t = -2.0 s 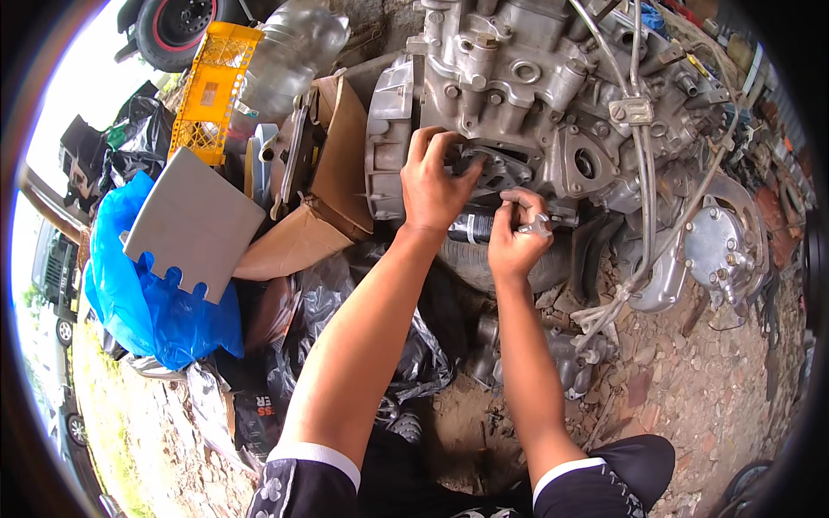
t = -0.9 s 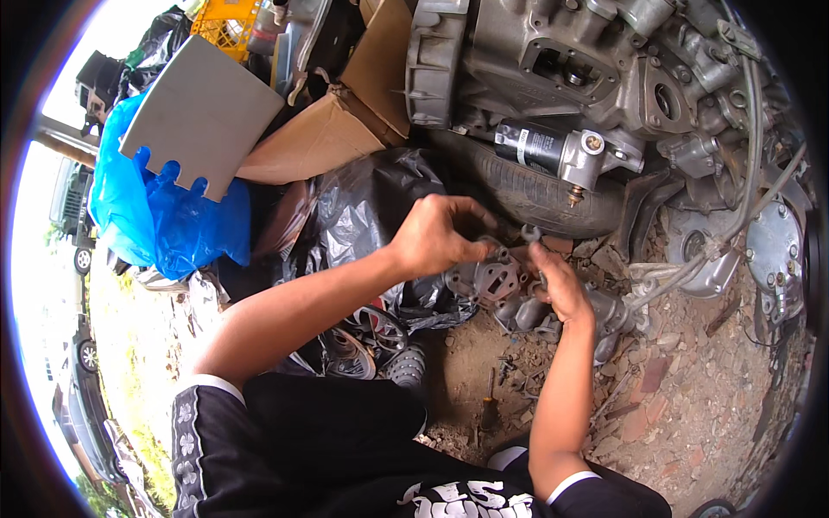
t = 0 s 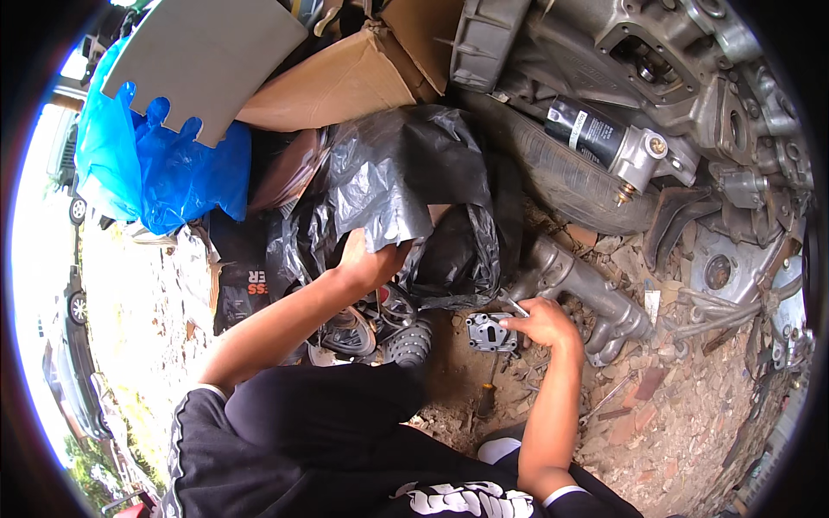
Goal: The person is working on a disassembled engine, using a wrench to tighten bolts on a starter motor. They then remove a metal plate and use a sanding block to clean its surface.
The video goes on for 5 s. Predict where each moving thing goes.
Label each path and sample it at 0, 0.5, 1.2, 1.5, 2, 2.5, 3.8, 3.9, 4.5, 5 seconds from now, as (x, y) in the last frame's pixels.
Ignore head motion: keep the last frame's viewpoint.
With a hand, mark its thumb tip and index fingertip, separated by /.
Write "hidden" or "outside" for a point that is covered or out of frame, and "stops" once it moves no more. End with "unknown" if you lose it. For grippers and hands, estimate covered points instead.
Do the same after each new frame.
silver combination wrench: (516, 307) (552, 290) (555, 284) (565, 275) (598, 256) (591, 263) (586, 261) (585, 263) (581, 264) (578, 262)
left hand: (407, 242)/(409, 227) (418, 254)/(427, 237) (443, 297)/(452, 290) (488, 343)/(498, 327) (629, 152)/(644, 117) (646, 111)/(624, 66) (645, 90)/(633, 72) (644, 95)/(635, 74) (646, 106)/(634, 66) (650, 92)/(631, 74)
right hand: (503, 325)/(510, 319) (540, 304)/(546, 305) (545, 292)/(548, 298) (555, 284)/(557, 293) (580, 263)/(576, 265) (570, 267)/(569, 267) (565, 270)/(566, 266) stops

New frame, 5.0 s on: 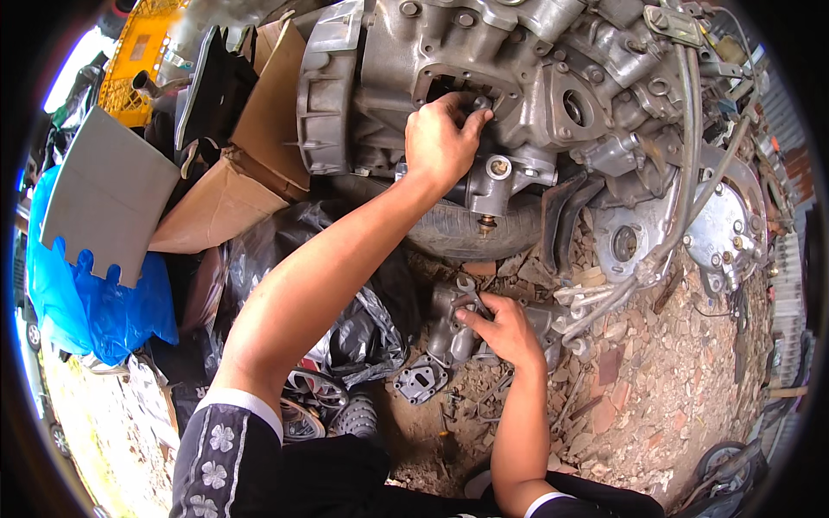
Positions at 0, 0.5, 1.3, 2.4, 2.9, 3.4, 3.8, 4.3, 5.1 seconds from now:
silver combination wrench: (474, 298) (490, 290) (541, 192) (475, 124) (474, 130) (480, 127) (475, 134) (476, 150) (464, 139)
small steel bushing: (482, 106) (452, 164) hidden hidden hidden hidden hidden (475, 101) (475, 101)
left hand: (488, 115)/(469, 105) (453, 179)/(445, 153) (452, 181)/(458, 156) (440, 165)/(455, 160) (444, 162)/(458, 158) (436, 162)/(452, 157) (445, 155)/(459, 154) (432, 157)/(448, 152) (433, 158)/(448, 154)
right hand: (460, 314)/(466, 307) (468, 304)/(466, 301) (494, 175)/(503, 160) (481, 139)/(492, 96) (479, 146)/(490, 100) (479, 142)/(495, 93) (474, 150)/(489, 102) (475, 166)/(501, 112) (461, 152)/(494, 104)

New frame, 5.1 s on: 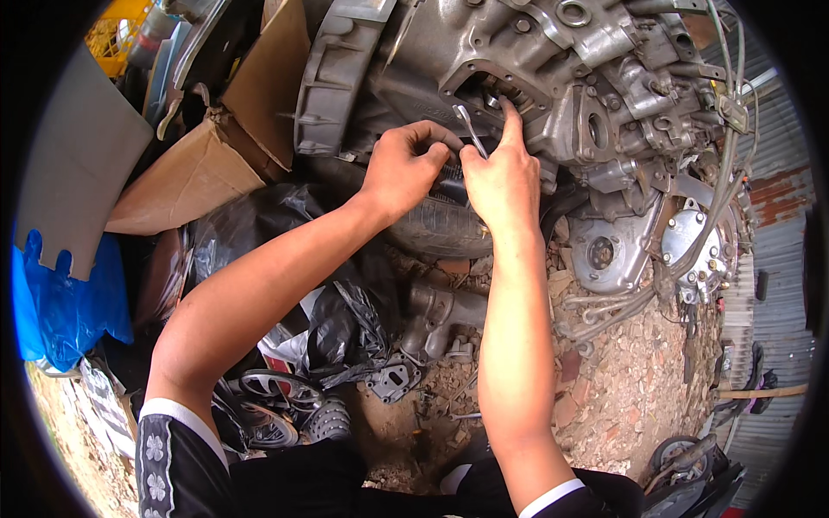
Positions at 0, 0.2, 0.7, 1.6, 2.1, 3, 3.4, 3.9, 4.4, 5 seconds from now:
silver combination wrench: (474, 137) (470, 133) (488, 139) (493, 275) (498, 202) (531, 121) (513, 124) (501, 122) (524, 192) (488, 259)
small steel bushing: (492, 101) (492, 101) (492, 101) (485, 108) (481, 112) (456, 161) (446, 154) (463, 157) (451, 124) (463, 122)
left hand: (441, 151)/(455, 149) (439, 141)/(455, 140) (445, 123)/(455, 111) (501, 115)/(477, 101) (487, 124)/(464, 94) (453, 174)/(444, 145) (447, 171)/(437, 141) (467, 173)/(453, 143) (465, 133)/(458, 121) (473, 128)/(462, 101)
right hand: (473, 150)/(509, 107) (473, 149)/(506, 108) (483, 154)/(511, 131) (460, 272)/(455, 265) (497, 226)/(500, 193) (527, 114)/(540, 111) (517, 124)/(526, 116) (511, 155)/(513, 131) (542, 220)/(538, 198) (502, 288)/(489, 271)

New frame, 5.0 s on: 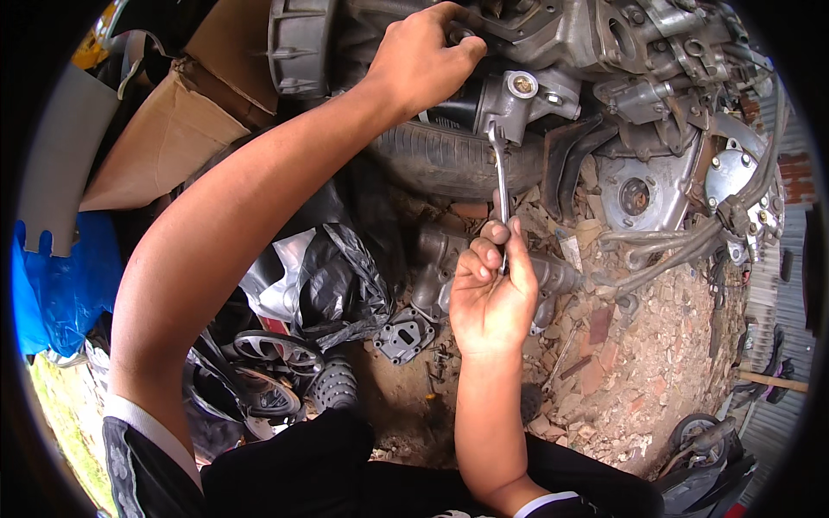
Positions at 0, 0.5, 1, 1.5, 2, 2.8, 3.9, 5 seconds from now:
silver combination wrench: (503, 192) (523, 180) (528, 177) (529, 173) (522, 176) (527, 180) stops
small steel bushing: (460, 36) hidden hidden hidden hidden (506, 26) (500, 4) (512, 22)
left hand: (472, 40)/(457, 17) (520, 49)/(517, 49) (510, 36)/(507, 27) (537, 54)/(484, 22) (502, 41)/(489, 20) (518, 14)/(515, 22) outside/(491, 5) (505, 12)/(507, 18)
right hand: (521, 227)/(504, 205) (553, 223)/(525, 181) (557, 224)/(525, 181) (557, 221)/(526, 179) (550, 222)/(519, 180) (553, 222)/(521, 182) stops

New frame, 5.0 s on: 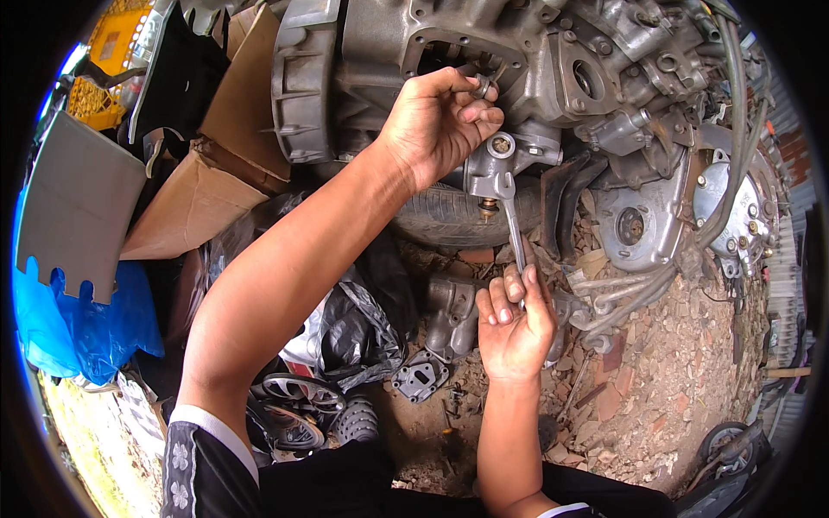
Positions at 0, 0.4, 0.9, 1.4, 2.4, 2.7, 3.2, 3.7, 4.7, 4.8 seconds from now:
silver combination wrench: (514, 233) (510, 236) (541, 234) (520, 101) (473, 113) (506, 128) (470, 80) (464, 74) (453, 79) (453, 82)
small steel bushing: (482, 85) (478, 75) (426, 117) hidden hidden (417, 150) (418, 149) hidden hidden hidden
left hand: (474, 77)/(477, 82) (472, 69)/(475, 72) (438, 126)/(451, 113) (425, 120)/(439, 135) (408, 144)/(419, 156) (419, 152)/(423, 165) (423, 154)/(427, 167) (421, 147)/(426, 159) (429, 156)/(434, 169) (431, 157)/(437, 170)
right hand: (538, 270)/(514, 236) (533, 272)/(508, 238) (539, 268)/(523, 225) (484, 106)/(476, 90) (477, 73)/(474, 84) (484, 98)/(472, 77) (442, 106)/(472, 77) (434, 95)/(451, 73) (437, 109)/(480, 69) (440, 107)/(486, 67)

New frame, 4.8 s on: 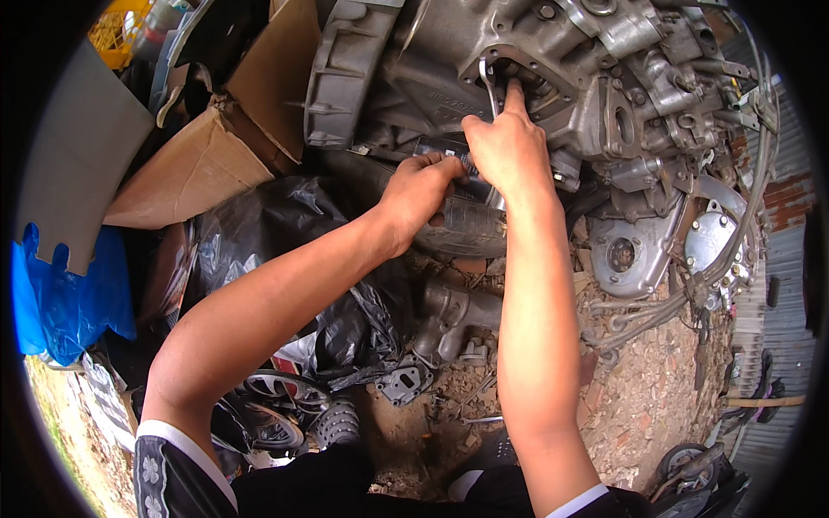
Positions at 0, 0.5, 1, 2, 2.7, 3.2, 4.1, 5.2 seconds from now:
silver combination wrench: (492, 96) (495, 100) (492, 110) (529, 112) (475, 311) (486, 329) (586, 366) (568, 359)
small steel bushing: hidden hidden hidden hidden hidden (375, 375) (506, 389) (524, 362)
brass shifter block: hidden hidden hidden hidden (451, 268) (442, 291) (544, 348) (523, 307)
left hand: (462, 165)/(463, 178) (472, 170)/(472, 186) (480, 188)/(480, 202) (488, 226)/(487, 240) (337, 311)/(364, 273) (400, 397)/(370, 326) (512, 412)/(485, 357) (536, 389)/(503, 313)
right hand: (479, 118)/(523, 88) (485, 117)/(529, 99) (484, 127)/(530, 87) (516, 112)/(530, 99) (476, 263)/(457, 260) (479, 276)/(452, 256) (564, 376)/(551, 299) (527, 386)/(517, 252)

